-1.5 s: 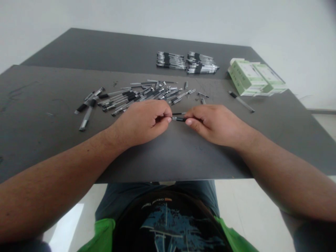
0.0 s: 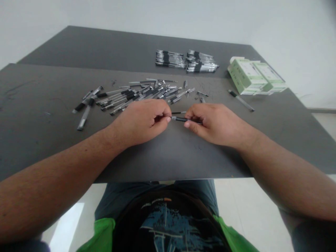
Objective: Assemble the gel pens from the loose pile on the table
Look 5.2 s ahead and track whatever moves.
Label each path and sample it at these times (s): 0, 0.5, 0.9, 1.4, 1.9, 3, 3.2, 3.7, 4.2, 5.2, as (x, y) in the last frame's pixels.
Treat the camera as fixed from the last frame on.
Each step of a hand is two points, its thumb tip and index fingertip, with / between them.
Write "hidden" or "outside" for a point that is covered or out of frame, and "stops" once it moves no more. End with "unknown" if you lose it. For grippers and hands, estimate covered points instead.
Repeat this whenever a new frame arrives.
clear gel pen with black grip: (192, 121) (199, 109) (203, 105) (202, 105) (201, 105) (196, 112) (196, 113) (194, 117) stops
small silver pen tip: hidden hidden hidden hidden hidden (170, 105) (171, 107) (174, 114) (174, 115) (174, 117)
left hand: (165, 118)/(167, 119) (161, 114)/(168, 112) (165, 111)/(159, 116) (169, 115)/(169, 111) (170, 113)/(168, 114) (169, 107)/(168, 106) (170, 108)/(169, 108) (172, 115)/(172, 113) (172, 117)/(172, 118) (171, 118)/(172, 119)
right hand: (185, 123)/(185, 123) (194, 111)/(195, 114) (196, 106)/(197, 110) (195, 105)/(197, 109) (195, 107)/(196, 109) (191, 114)/(191, 116) (190, 115)/(190, 116) (188, 119)/(187, 120) stops

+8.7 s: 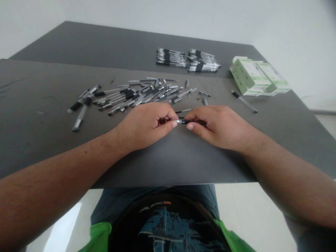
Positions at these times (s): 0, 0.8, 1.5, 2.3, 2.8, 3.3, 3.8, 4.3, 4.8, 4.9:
small silver pen tip: (177, 121) (178, 121) (177, 122) (178, 122) (177, 122) (177, 121) (178, 123) (176, 124) (162, 110) (159, 106)
left hand: (174, 123)/(175, 123) (174, 123)/(175, 122) (174, 123)/(175, 123) (175, 124)/(176, 123) (175, 124)/(176, 124) (174, 124)/(175, 122) (174, 126)/(176, 123) (174, 126)/(174, 125) (162, 113)/(161, 114) (158, 109)/(157, 109)

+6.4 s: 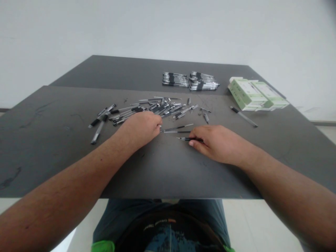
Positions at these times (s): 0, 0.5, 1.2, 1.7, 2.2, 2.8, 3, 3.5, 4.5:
clear gel pen with black grip: (198, 140) (198, 141) (197, 140) (197, 140) (197, 139) (197, 138) (197, 136) (201, 128) (200, 134)
small silver pen tip: hidden hidden hidden hidden hidden hidden hidden (173, 117) (183, 130)
left hand: (156, 126)/(155, 128) (159, 128)/(162, 128) (159, 128)/(163, 126) (143, 117)/(148, 114) (67, 123)/(66, 125) (88, 124)/(69, 132) (108, 117)/(105, 119) (173, 119)/(174, 115) (180, 132)/(180, 131)
right hand: (191, 142)/(191, 142) (192, 143)/(190, 145) (192, 143)/(191, 144) (191, 142)/(190, 144) (191, 141)/(189, 143) (190, 140)/(189, 141) (190, 138)/(189, 139) (195, 130)/(192, 130) (192, 135)/(189, 134)

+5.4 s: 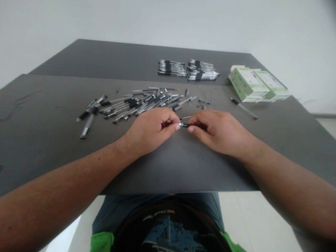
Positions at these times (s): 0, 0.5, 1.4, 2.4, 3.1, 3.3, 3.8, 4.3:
left hand: (176, 125)/(177, 126) (176, 127)/(178, 127) (176, 127)/(177, 127) (145, 123)/(146, 125) (145, 110)/(146, 111) (152, 99)/(153, 102) (159, 103)/(162, 105) (160, 103)/(159, 106)

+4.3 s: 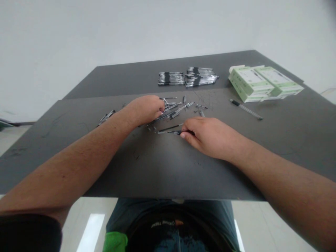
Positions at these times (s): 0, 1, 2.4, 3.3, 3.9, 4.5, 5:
small silver pen tip: hidden (158, 120) (170, 134) stops
left hand: (159, 112)/(160, 114) (155, 122)/(154, 121) (166, 136)/(169, 135) (168, 137)/(170, 137) stops

